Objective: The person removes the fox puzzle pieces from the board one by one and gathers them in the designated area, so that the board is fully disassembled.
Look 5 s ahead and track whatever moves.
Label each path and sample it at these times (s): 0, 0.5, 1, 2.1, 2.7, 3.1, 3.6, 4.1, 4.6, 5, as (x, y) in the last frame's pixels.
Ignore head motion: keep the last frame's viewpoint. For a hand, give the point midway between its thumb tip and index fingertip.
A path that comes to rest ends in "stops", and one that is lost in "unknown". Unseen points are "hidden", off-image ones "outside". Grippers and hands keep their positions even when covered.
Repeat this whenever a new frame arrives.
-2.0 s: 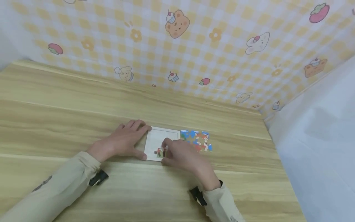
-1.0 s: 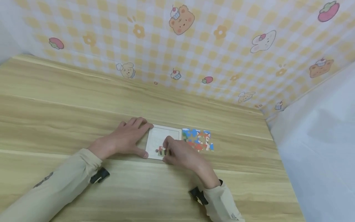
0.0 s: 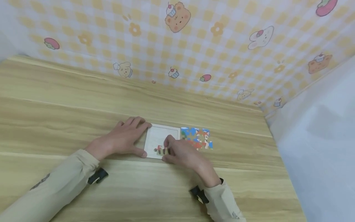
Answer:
green and red puzzle piece with fox legs: (161, 150) (161, 150) (161, 150) (160, 150) (160, 151) (160, 150) (159, 150) (160, 148) (179, 141) (195, 140)
right hand: (161, 155) (161, 154) (161, 154) (163, 151) (164, 151) (164, 151) (164, 151) (167, 150) (183, 143) (197, 143)

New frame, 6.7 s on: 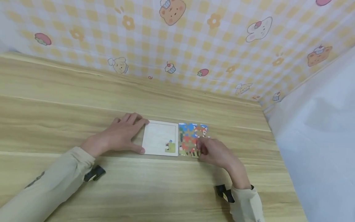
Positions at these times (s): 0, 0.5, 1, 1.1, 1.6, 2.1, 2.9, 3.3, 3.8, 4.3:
right hand: (199, 155) (200, 154) (199, 153) (199, 154) (199, 153) (200, 149) (168, 148) stops

